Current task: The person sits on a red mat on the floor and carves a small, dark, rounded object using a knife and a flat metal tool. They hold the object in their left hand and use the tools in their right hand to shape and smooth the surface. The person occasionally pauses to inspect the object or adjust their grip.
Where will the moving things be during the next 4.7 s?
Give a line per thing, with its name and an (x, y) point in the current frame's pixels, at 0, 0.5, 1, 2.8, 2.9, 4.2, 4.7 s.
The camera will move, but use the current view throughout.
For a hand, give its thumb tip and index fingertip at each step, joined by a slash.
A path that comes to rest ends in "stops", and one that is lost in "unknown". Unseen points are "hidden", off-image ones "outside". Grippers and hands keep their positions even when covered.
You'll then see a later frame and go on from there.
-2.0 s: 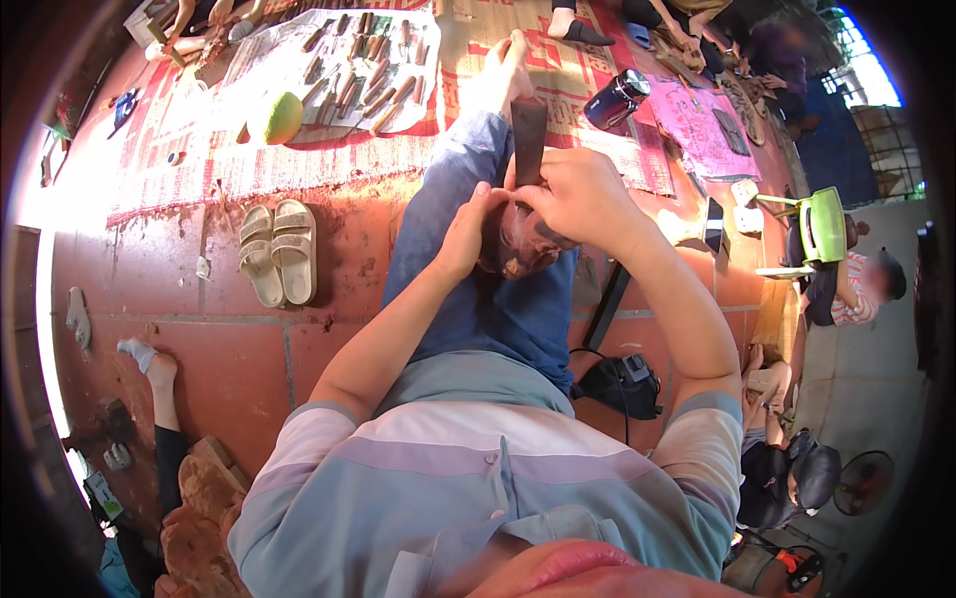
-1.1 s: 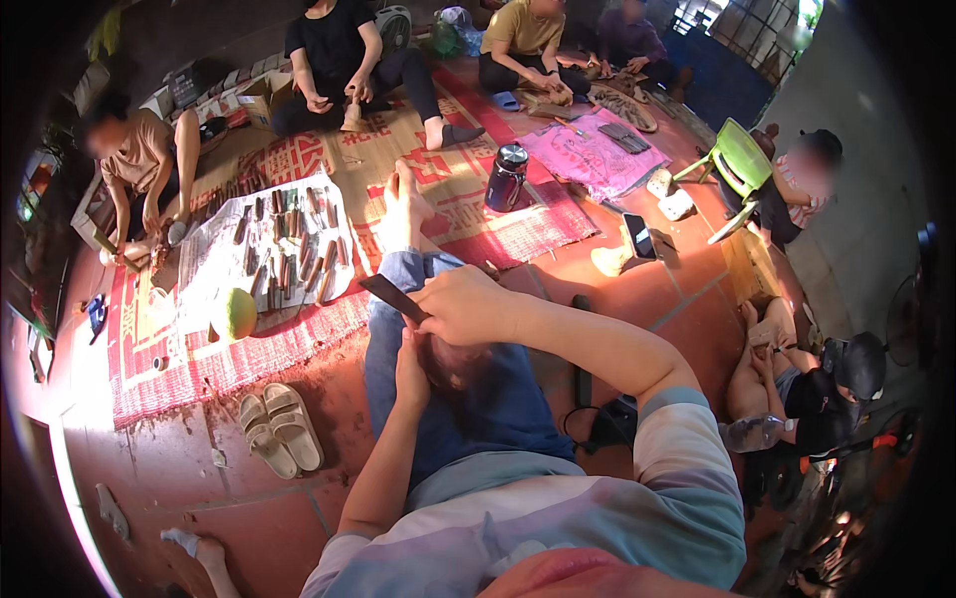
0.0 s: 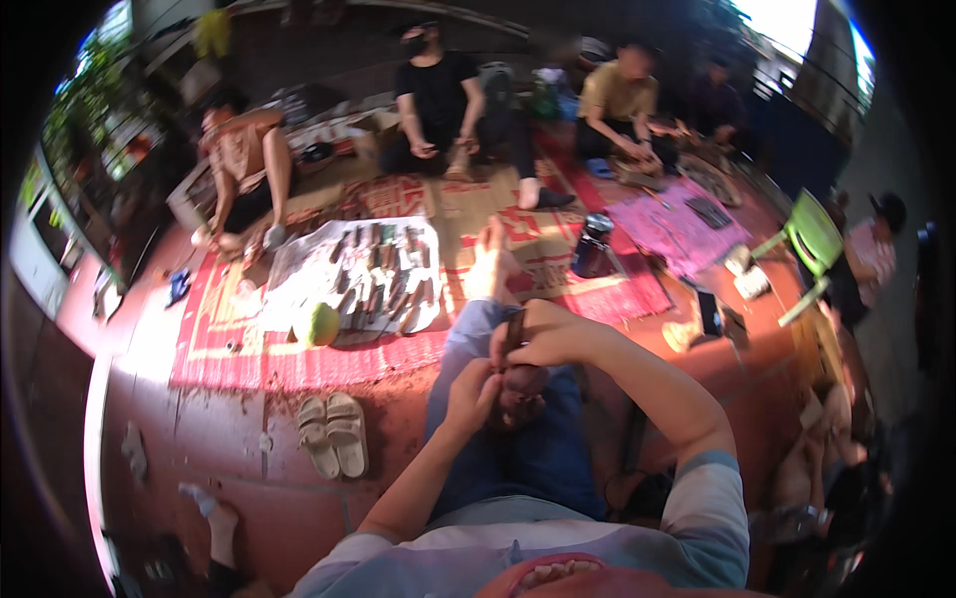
flat metal carving knife: (512, 335) (526, 333) (534, 332) (540, 333) (543, 332) (540, 356) (522, 349)

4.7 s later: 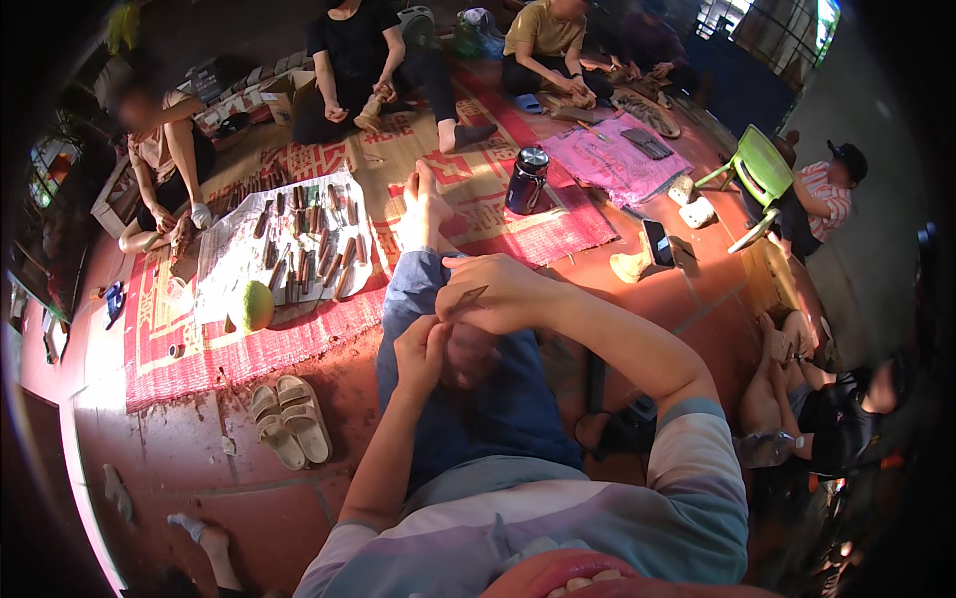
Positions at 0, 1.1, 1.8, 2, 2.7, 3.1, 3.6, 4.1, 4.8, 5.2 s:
dark wooden figurine: (466, 356) (476, 343) stops
flat metal carving knife: (466, 302) (479, 283) (484, 288) (483, 281) (493, 277) (491, 258) (508, 275) (495, 292) (502, 292) (485, 290)
left hand: (444, 328)/(444, 321) (459, 324)/(452, 314) (457, 327)/(454, 318) (457, 325)/(452, 317) (458, 322)/(452, 315) (400, 322)/(447, 315) (426, 329)/(454, 319) (445, 337)/(458, 316) stops
right hand: (457, 318)/(452, 316) (468, 310)/(465, 307) (469, 311)/(464, 306) (469, 308)/(466, 302) (470, 302)/(470, 296) (474, 284)/(469, 278) (477, 297)/(469, 294) (473, 303)/(466, 302) (475, 304)/(468, 300) (470, 312)/(460, 309)

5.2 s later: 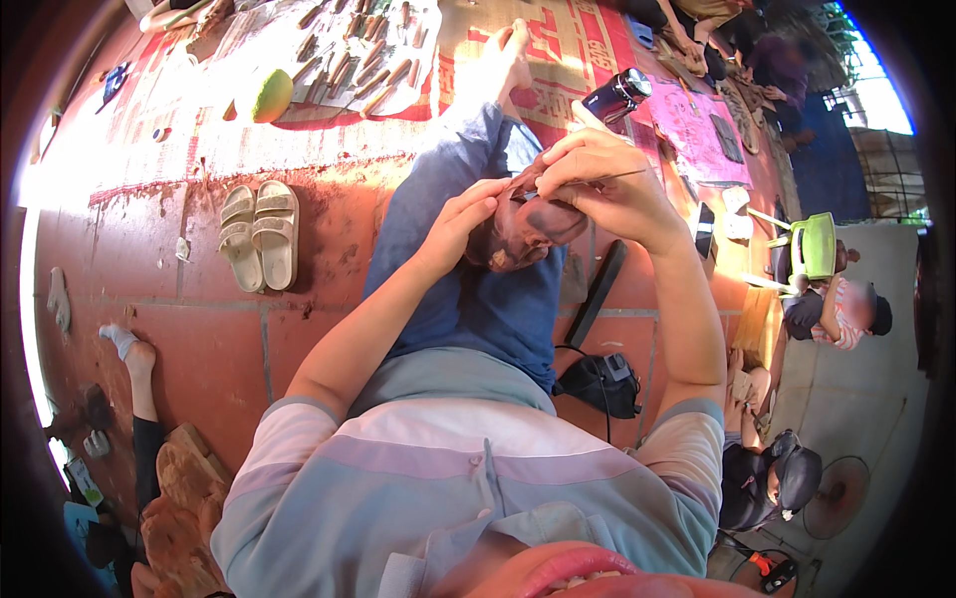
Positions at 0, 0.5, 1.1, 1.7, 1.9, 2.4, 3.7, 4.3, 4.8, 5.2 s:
dark wooden figurine: (526, 226) (528, 226) (533, 229) (514, 228) (512, 223) (508, 218) (518, 227) (524, 229) (531, 232) (534, 229)
flat metal carving knife: (590, 181) (611, 160) (576, 138) (547, 121) (544, 116) (540, 114) (544, 119) (546, 117) (566, 123) (629, 150)
left hand: (493, 200)/(514, 189) (498, 179)/(516, 186) (485, 176)/(520, 193) (498, 190)/(500, 189) (494, 189)/(498, 187) (492, 177)/(495, 189) (506, 189)/(509, 195) (513, 186)/(515, 196) (503, 175)/(520, 193) (488, 176)/(517, 196)
right hand: (558, 194)/(553, 185) (578, 179)/(580, 169) (553, 168)/(550, 160) (533, 162)/(528, 151) (531, 172)/(528, 160) (527, 168)/(523, 157) (533, 169)/(530, 157) (539, 163)/(533, 150) (547, 158)/(541, 147) (592, 157)/(596, 148)

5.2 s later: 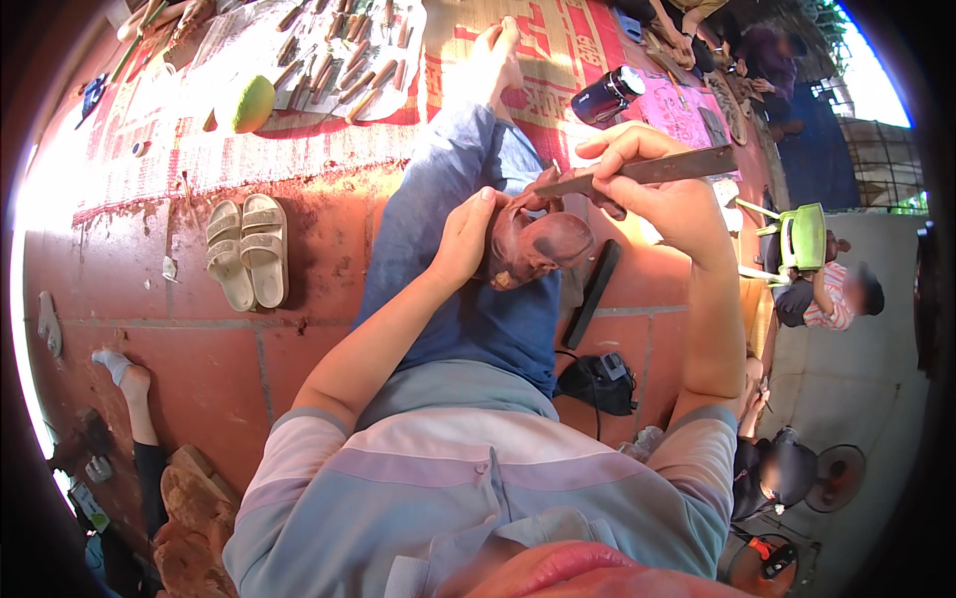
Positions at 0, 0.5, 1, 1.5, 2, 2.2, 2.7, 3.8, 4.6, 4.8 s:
dark wooden figurine: (533, 242) (543, 241) (555, 256) (538, 234) (512, 198) (511, 181) (506, 174) (499, 196) (513, 192) (529, 188)
flat metal carving knife: (639, 172) (599, 181) (617, 211) (686, 232) (584, 154) (567, 115) (573, 100) (604, 232) (620, 257) (626, 262)
left hand: (486, 189)/(516, 208) (494, 193)/(514, 212) (506, 203)/(521, 220) (507, 260)/(530, 214) (522, 248)/(490, 185) (527, 232)/(477, 174) (501, 226)/(465, 171) (429, 142)/(409, 94) (495, 151)/(479, 105) (516, 159)/(507, 114)
right hand: (601, 178)/(605, 169) (548, 199)/(565, 203) (575, 217)/(599, 227) (684, 217)/(675, 213) (563, 132)/(577, 111) (550, 111)/(544, 83) (579, 97)/(532, 72) (592, 206)/(592, 191) (571, 223)/(572, 219) (581, 229)/(582, 223)

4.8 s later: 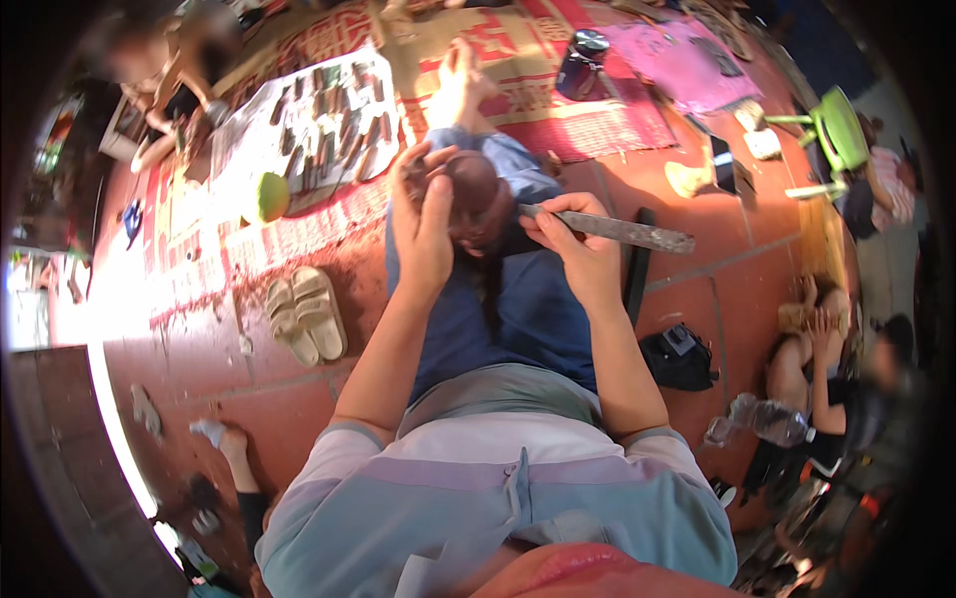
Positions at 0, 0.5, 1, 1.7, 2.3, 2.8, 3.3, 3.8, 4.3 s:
flat metal carving knife: (605, 227) (566, 222) (617, 204) (570, 240) (585, 231) (559, 241) (591, 212) (588, 220) (577, 218)
left hand: (441, 179)/(423, 143) (433, 214)/(418, 178) (448, 222)/(430, 186) (471, 244)/(429, 191) (476, 247)/(433, 193) (477, 249)/(436, 197) (475, 250)/(430, 198) (471, 250)/(429, 205) (484, 247)/(435, 195)
right hand: (543, 213)/(545, 207) (488, 219)/(495, 217) (543, 200)/(552, 201) (512, 225)/(515, 222) (509, 223)/(519, 224) (504, 232)/(512, 230) (520, 216)/(529, 215) (511, 219)/(523, 221) (509, 215)/(523, 219)

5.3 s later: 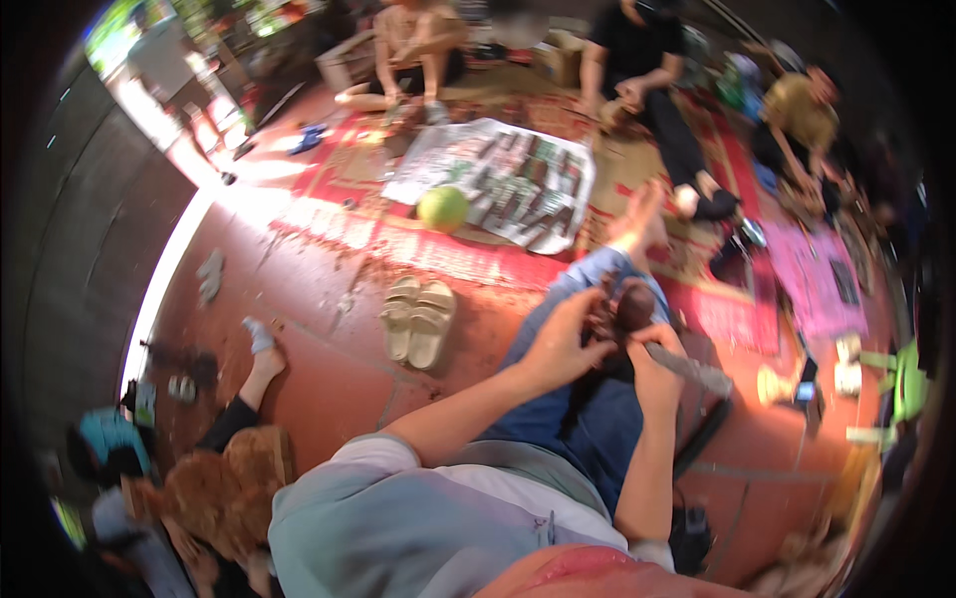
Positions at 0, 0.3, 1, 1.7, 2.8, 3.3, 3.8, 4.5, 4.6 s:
flat metal carving knife: (678, 363) (665, 360) (665, 356) (680, 388) (675, 369) (688, 370) (673, 365) (695, 369) (686, 366)

